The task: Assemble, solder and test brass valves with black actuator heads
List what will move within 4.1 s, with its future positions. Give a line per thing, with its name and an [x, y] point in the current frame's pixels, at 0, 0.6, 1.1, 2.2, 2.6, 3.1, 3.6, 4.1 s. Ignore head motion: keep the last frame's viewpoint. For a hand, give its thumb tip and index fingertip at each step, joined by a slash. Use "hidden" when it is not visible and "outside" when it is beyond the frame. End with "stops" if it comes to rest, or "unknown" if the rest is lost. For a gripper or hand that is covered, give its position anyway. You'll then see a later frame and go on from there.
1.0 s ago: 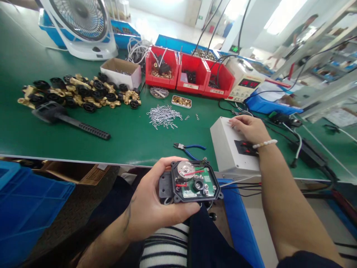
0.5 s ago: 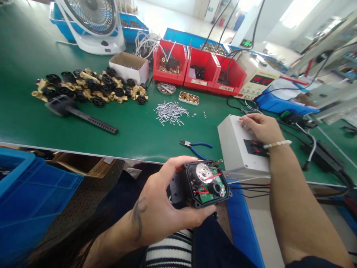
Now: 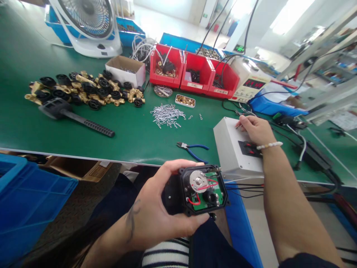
brass valve with black actuator head: [201, 191] [195, 182] [185, 170] [180, 168] stops
left hand: [209, 216]/[200, 168] [197, 184]/[191, 159] [172, 153]/[185, 155] [165, 153]/[185, 158] [162, 152]/[184, 156] stops

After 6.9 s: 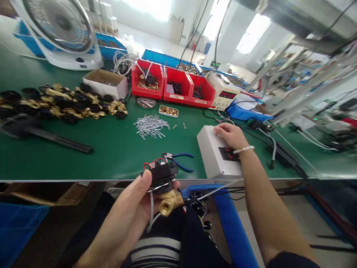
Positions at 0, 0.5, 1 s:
brass valve with black actuator head: [165, 183] [160, 171] [149, 173]
white test cable with black connector: [216, 191] [212, 194] [207, 197]
left hand: [156, 173]/[166, 170] [133, 171]/[161, 159] [129, 161]/[150, 159]

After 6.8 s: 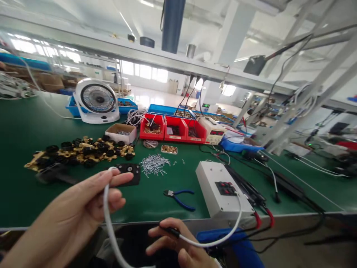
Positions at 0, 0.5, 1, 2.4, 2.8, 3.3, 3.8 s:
black actuator head with white lead: [127, 175] [140, 186] [136, 184] [136, 184] [142, 192] [164, 211] [171, 216]
white test cable with black connector: [224, 239] [254, 244] [245, 236] [217, 226] stops
left hand: [104, 175]/[110, 172] [131, 195]/[134, 196] [180, 241]/[185, 234] [145, 197]/[141, 189] [143, 192]/[138, 185] [154, 215]/[160, 200] [159, 217]/[168, 206]
right hand: [183, 259]/[163, 226] [194, 248]/[190, 234] [197, 229]/[192, 213] outside [221, 166]/[219, 163] [211, 167]/[209, 169] [210, 167]/[209, 170]

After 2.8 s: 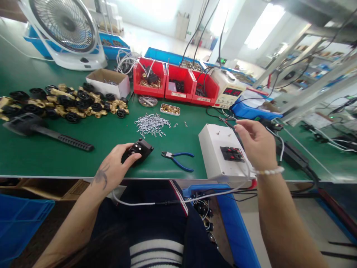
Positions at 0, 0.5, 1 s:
black actuator head with white lead: [138, 152] [160, 172] [169, 180]
left hand: [139, 151]/[135, 145] [150, 175]/[156, 161] [155, 178]/[165, 168]
right hand: [237, 128]/[234, 125] [221, 131]/[217, 133] [220, 130]/[218, 134]

